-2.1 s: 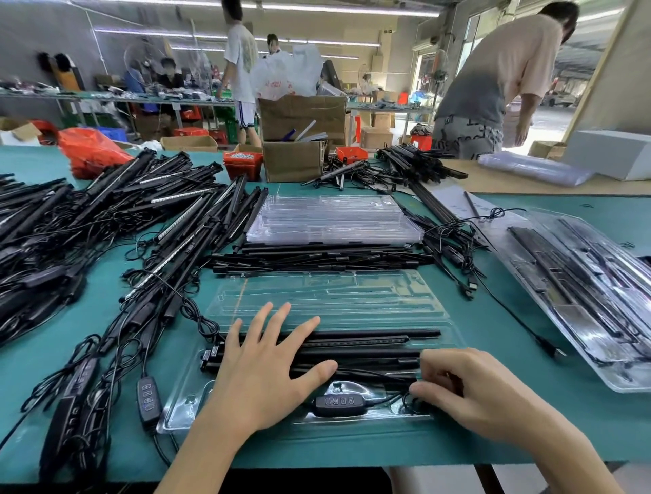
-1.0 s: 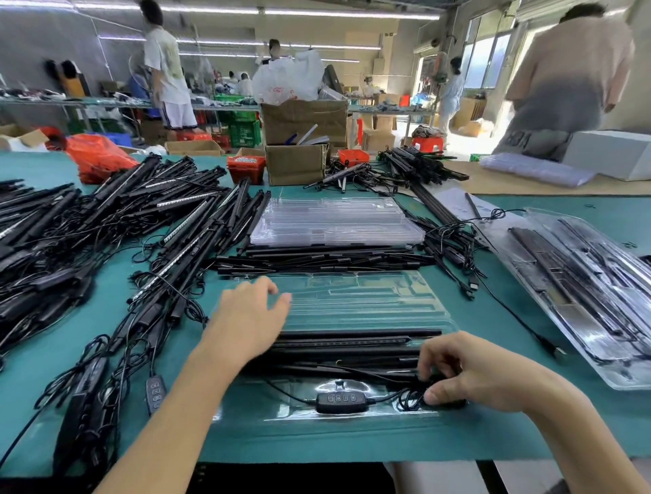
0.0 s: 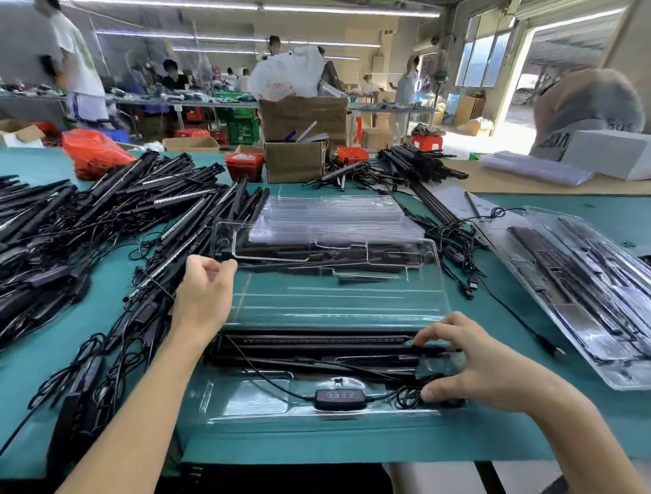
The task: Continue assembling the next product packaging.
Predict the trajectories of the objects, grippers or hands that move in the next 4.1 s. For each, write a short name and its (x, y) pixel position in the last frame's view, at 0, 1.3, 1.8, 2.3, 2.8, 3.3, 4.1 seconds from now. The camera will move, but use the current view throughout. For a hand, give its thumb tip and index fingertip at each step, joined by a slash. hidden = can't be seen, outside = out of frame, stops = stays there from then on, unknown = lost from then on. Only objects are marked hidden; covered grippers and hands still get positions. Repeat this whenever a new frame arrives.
left hand: (231, 259)/(222, 266) (188, 308)/(217, 251) (251, 285)/(232, 267) (245, 284)/(219, 256) (234, 250)/(227, 237) (226, 250)/(219, 246) (195, 290)/(202, 267)
right hand: (417, 393)/(410, 342) (415, 395)/(413, 345) (414, 391)/(413, 346) (400, 366)/(410, 362) (391, 376)/(409, 374) (409, 367)/(401, 367) (395, 389)/(425, 378)

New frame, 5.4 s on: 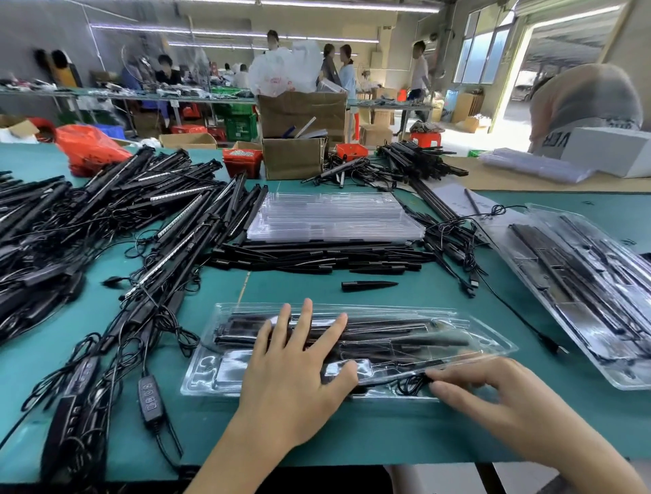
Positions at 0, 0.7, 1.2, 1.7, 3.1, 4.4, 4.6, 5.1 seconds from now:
clear clamshell pack with black light bars and cable: (346, 349) (343, 331) (344, 331) (343, 331) (338, 332) stops
left hand: (352, 361)/(347, 304) (356, 342)/(344, 296) (357, 347)/(348, 296) (357, 347)/(350, 295) (325, 330)/(317, 296) (335, 332)/(327, 293) (334, 333)/(327, 293) (330, 335)/(324, 292)
right hand: (435, 392)/(417, 376) (463, 328)/(471, 350) (460, 324)/(486, 349) (460, 334)/(472, 345) (342, 328)/(351, 316) (333, 338)/(351, 318) (334, 339)/(354, 313) (337, 341)/(358, 297)

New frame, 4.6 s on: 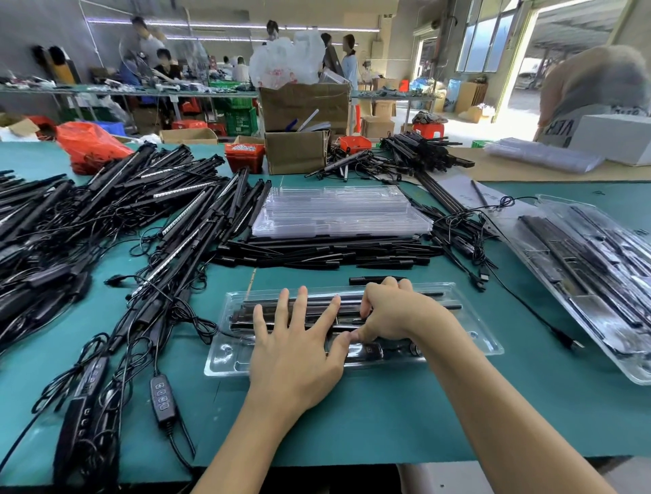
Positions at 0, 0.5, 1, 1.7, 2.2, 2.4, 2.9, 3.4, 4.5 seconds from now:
clear clamshell pack with black light bars and cable: (349, 329) (348, 327) (345, 328) (385, 312) (388, 310) (388, 311) (388, 310) (390, 312) (360, 275)
left hand: (344, 329)/(336, 289) (341, 331)/(334, 288) (342, 331)/(328, 292) (213, 324)/(231, 280) (220, 296)/(216, 292) (226, 306)/(190, 309) (243, 247)/(236, 215) (278, 306)/(246, 300) (237, 283)/(236, 274)
right hand: (344, 335)/(363, 308) (347, 336)/(366, 292) (346, 336)/(366, 309) (414, 273)/(425, 285) (411, 275)/(424, 288) (411, 274)/(423, 287) (412, 275)/(424, 288) (413, 275)/(422, 288) (348, 304)/(338, 337)

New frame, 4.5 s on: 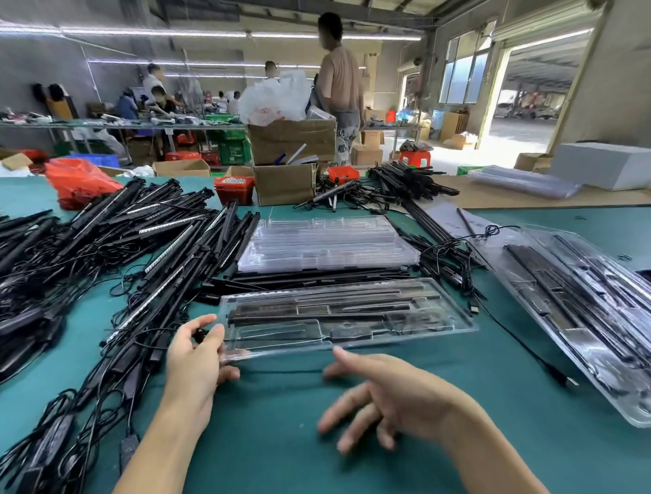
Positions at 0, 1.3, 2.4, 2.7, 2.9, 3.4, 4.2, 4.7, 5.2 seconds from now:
clear clamshell pack with black light bars and cable: (344, 317) (535, 232) (556, 277) (528, 293) stops
left hand: (218, 324)/(218, 316) (244, 340)/(243, 326) (251, 345)/(257, 345) (254, 346)/(259, 346) (254, 345)/(261, 346) (290, 331)/(285, 326) (281, 279)/(267, 265) (279, 278)/(262, 259) (293, 276)/(268, 258)
right hand: (330, 351)/(323, 383) (520, 223)/(504, 214) (513, 262)/(480, 267) (466, 266)/(449, 277) (450, 276)/(442, 283) (458, 279)/(443, 289) (444, 286)/(441, 303) stops

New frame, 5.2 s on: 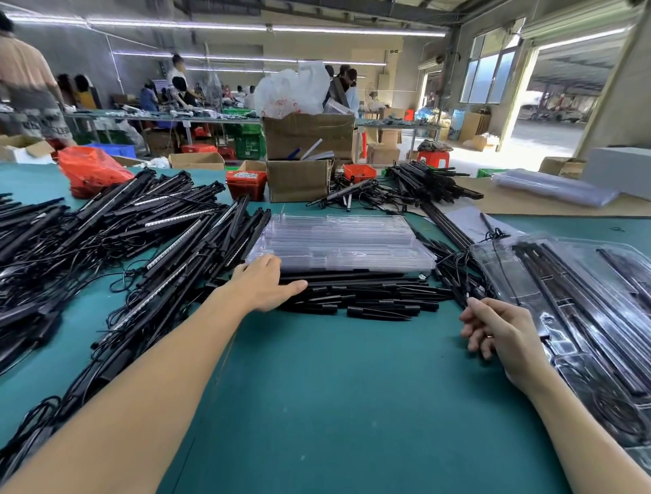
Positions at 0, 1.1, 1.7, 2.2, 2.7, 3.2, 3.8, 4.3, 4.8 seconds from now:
empty clear plastic clamshell tray: (342, 242) (356, 247) (359, 196) (420, 311) (391, 395) (375, 404) (339, 421) stops
left hand: (303, 279)/(278, 258) (290, 257)/(293, 259) (286, 227)/(301, 226) (298, 330)/(312, 340) (297, 321)/(283, 315) (267, 331)/(239, 309) (250, 316)/(266, 299) (280, 304)/(280, 283) (248, 308)/(269, 284)

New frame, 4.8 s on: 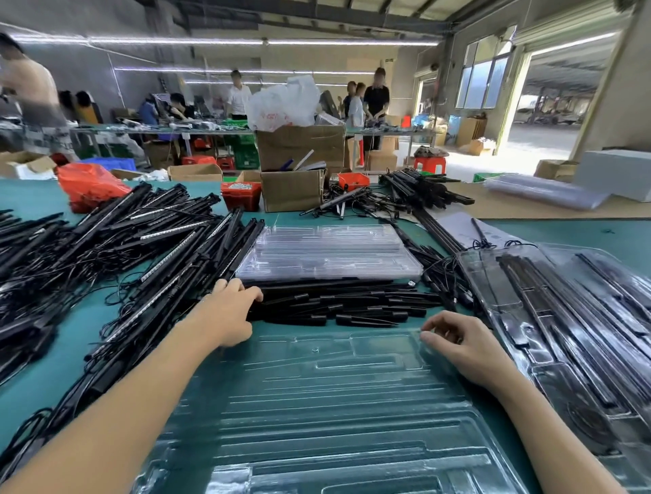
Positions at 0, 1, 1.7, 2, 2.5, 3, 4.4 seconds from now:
long black rod: hidden (332, 294) (353, 296) (322, 364) (334, 384) (338, 435) (340, 439)
left hand: (239, 318)/(260, 294) (249, 301)/(256, 293) (261, 329)/(234, 343) (252, 391)/(234, 380) (235, 388)/(232, 381) (214, 384)/(221, 383) (245, 481)/(238, 450)
right hand: (419, 337)/(423, 338) (414, 330)/(425, 327) (414, 330)/(426, 336) (419, 322)/(426, 335) (423, 312)/(429, 336) (426, 313)/(426, 334) (424, 320)/(426, 337)

